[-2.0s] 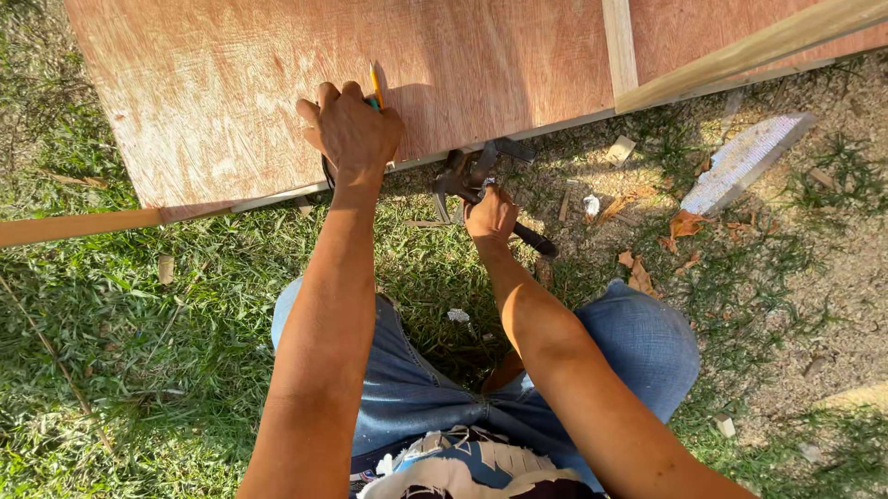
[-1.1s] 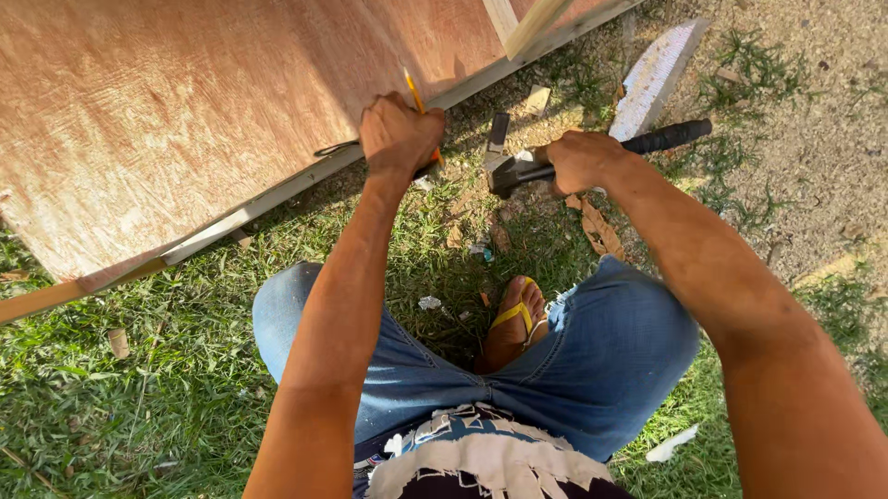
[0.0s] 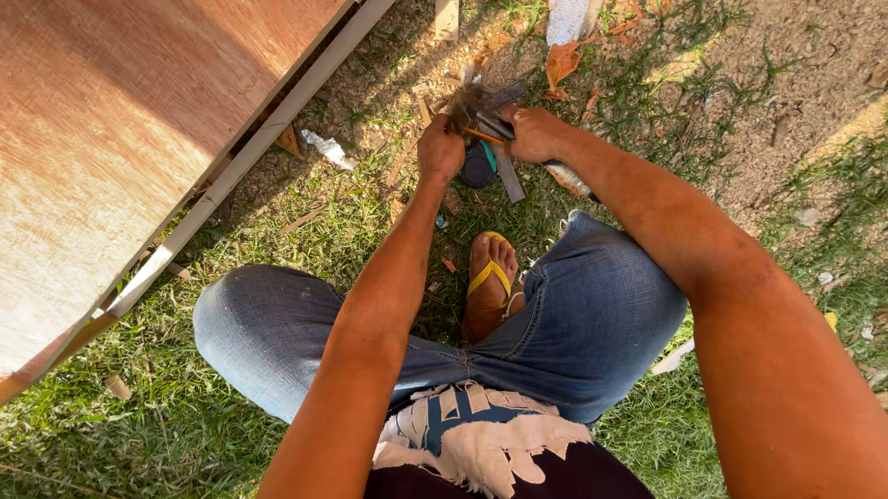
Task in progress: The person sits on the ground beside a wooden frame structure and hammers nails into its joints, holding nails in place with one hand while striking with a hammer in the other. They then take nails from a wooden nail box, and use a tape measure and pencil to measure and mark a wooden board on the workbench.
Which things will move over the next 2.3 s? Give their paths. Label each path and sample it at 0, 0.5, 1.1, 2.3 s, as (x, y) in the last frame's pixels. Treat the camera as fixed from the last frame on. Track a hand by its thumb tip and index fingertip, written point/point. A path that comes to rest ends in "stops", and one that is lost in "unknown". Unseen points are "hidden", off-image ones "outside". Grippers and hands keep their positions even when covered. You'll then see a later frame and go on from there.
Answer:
yellow pencil: (480, 134) (459, 129) hidden hidden
left hand: (459, 109)/(458, 112) (451, 143)/(468, 147) outside unknown
right hand: (494, 154)/(502, 129) (514, 151)/(521, 135) unknown

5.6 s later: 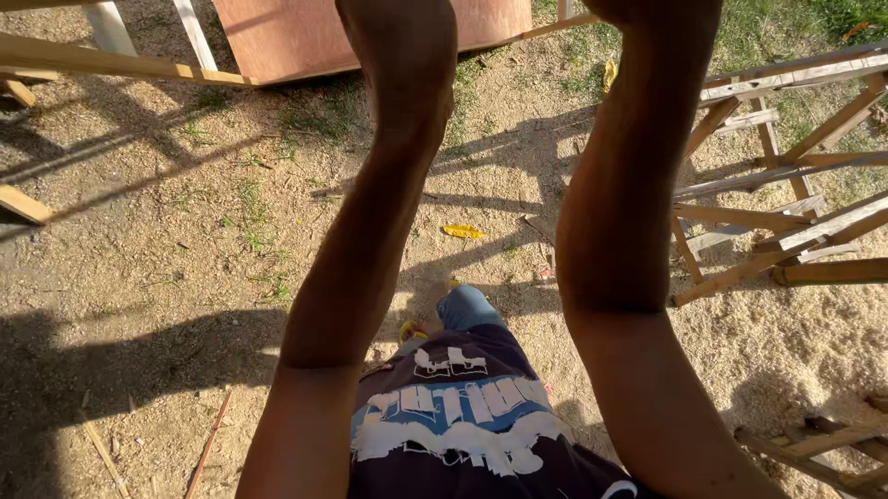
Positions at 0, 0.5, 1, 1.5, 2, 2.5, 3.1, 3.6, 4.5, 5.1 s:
wooden frame with plywood panel: (305, 39) (390, 196) (423, 298) (427, 310) (416, 308) (443, 217) stops
small metal nails: hidden hidden hidden hidden hidden hidden hidden outside (1, 304) (29, 46)
left hand: outside/(438, 3) (416, 281)/(446, 281) (468, 397)/(475, 412) (480, 437)/(479, 439) (459, 444)/(457, 452) (451, 430)/(457, 425) (361, 478)/(351, 446) outside (16, 304)/(32, 304) (43, 55)/(58, 62)

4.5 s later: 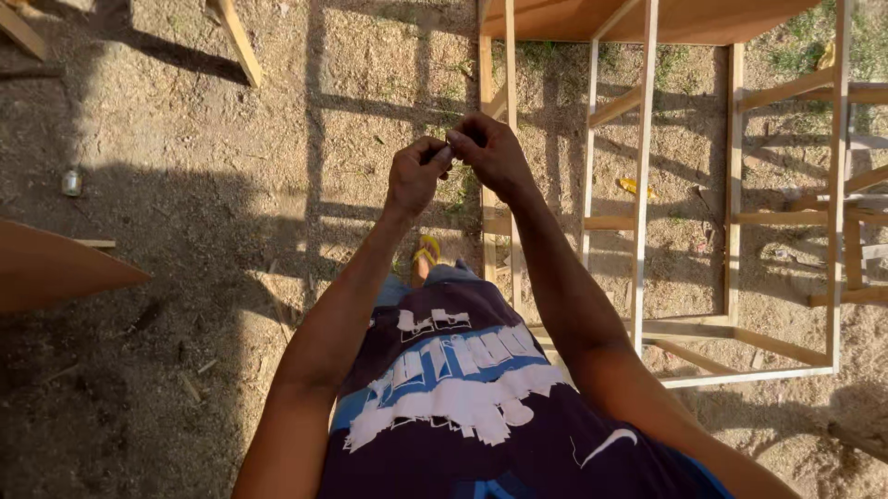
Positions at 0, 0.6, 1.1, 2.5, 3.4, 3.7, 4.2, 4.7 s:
small metal nails: (447, 146) outside outside hidden outside outside outside outside
left hand: (449, 150)/(454, 153) outside outside outside outside outside outside outside
right hand: (448, 138)/(452, 142) outside outside outside outside outside outside outside

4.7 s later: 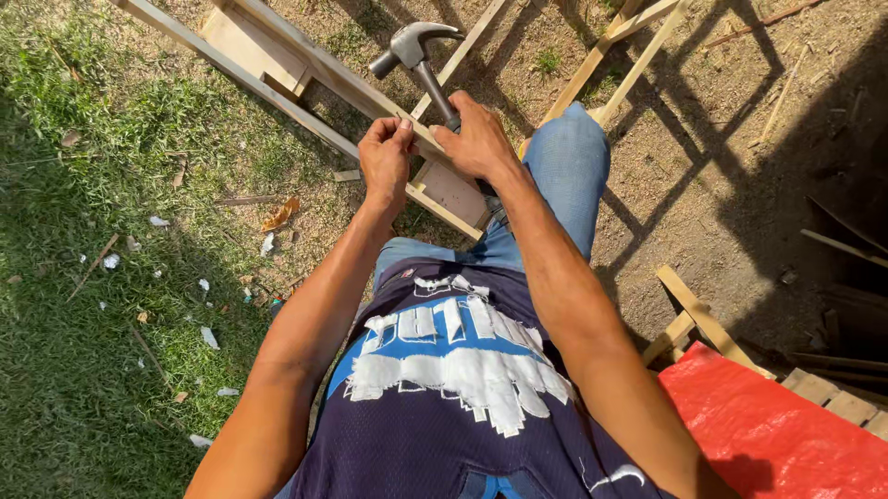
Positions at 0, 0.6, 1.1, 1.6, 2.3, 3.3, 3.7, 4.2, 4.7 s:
claw hammer with black handle: (452, 122) outside (404, 1) (391, 43) (371, 84) (379, 83) (405, 60) (407, 55) (406, 52)
small metal nails: (401, 121) (335, 88) (358, 104) (408, 110) (424, 150) (422, 156) (425, 125) (437, 119) (445, 106)
left hand: (408, 113)/(409, 123) (331, 77)/(339, 82) (357, 102)/(361, 99) (409, 109)/(409, 106) (422, 145)/(423, 146) (414, 156)/(414, 158) (417, 125)/(420, 127) (431, 115)/(433, 118) (437, 106)/(437, 109)
right hand: (436, 131)/(452, 112) (431, 19)/outside (416, 25)/(406, 5) (408, 54)/(397, 43) (380, 88)/(364, 86) (390, 91)/(375, 86) (410, 77)/(402, 66) stops

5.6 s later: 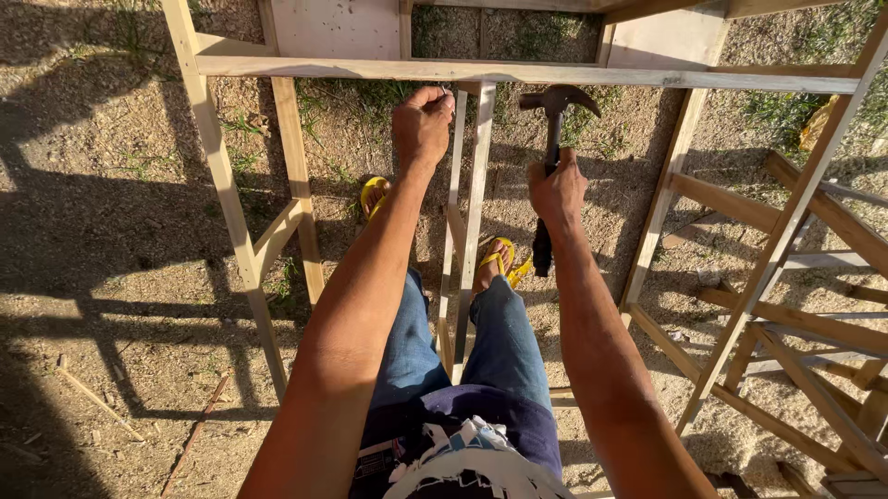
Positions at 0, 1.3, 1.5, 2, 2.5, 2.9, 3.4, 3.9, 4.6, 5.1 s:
claw hammer with black handle: (551, 166) (541, 25) (533, 44) (565, 173) (540, 184) (528, 179) (529, 176) (497, 167) (495, 167) (503, 162)
small metal nails: (445, 94) (468, 78) (468, 80) hidden hidden hidden hidden hidden hidden hidden
left hand: (454, 92)/(451, 87) (472, 75)/(469, 76) (469, 79)/(467, 79) (446, 112)/(442, 102) (490, 120)/(479, 136) (484, 116)/(474, 135) (478, 117)/(472, 134) (479, 118)/(469, 137) (471, 118)/(458, 144) (470, 110)/(463, 131)
right hand: (533, 158)/(550, 155) (543, 41)/(551, 28) (537, 59)/(544, 40) (549, 166)/(561, 162) (521, 173)/(528, 180) (512, 172)/(519, 174) (515, 160)/(524, 166) (491, 151)/(510, 146) (486, 153)/(499, 149) (487, 147)/(497, 145)

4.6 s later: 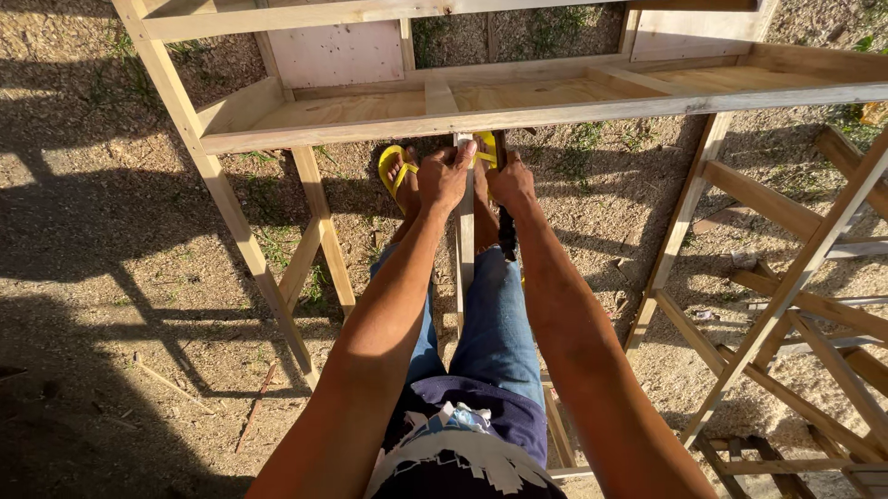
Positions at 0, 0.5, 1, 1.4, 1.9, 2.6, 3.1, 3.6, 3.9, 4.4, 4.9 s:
claw hammer with black handle: (504, 180) (511, 175) (501, 162) (493, 154) (500, 159) (489, 160) (484, 151) (491, 152) (489, 151) (491, 164) (509, 232)
left hand: (473, 142)/(463, 163) (473, 134)/(467, 150) (471, 131)/(464, 141) (467, 139)/(466, 151) (467, 138)/(464, 148) (462, 132)/(459, 139) (461, 133)/(459, 144) (462, 136)/(460, 140) (457, 135)/(455, 141) (457, 132)/(455, 140) (422, 210)/(426, 205)
right hand: (493, 167)/(508, 159) (493, 164)/(505, 156) (489, 150)/(498, 156) (484, 143)/(491, 147) (483, 150)/(488, 153) (473, 147)/(481, 149) (469, 140)/(474, 146) (475, 136)/(478, 141) (471, 138)/(479, 138) (477, 149)/(487, 152) (491, 221)/(506, 216)

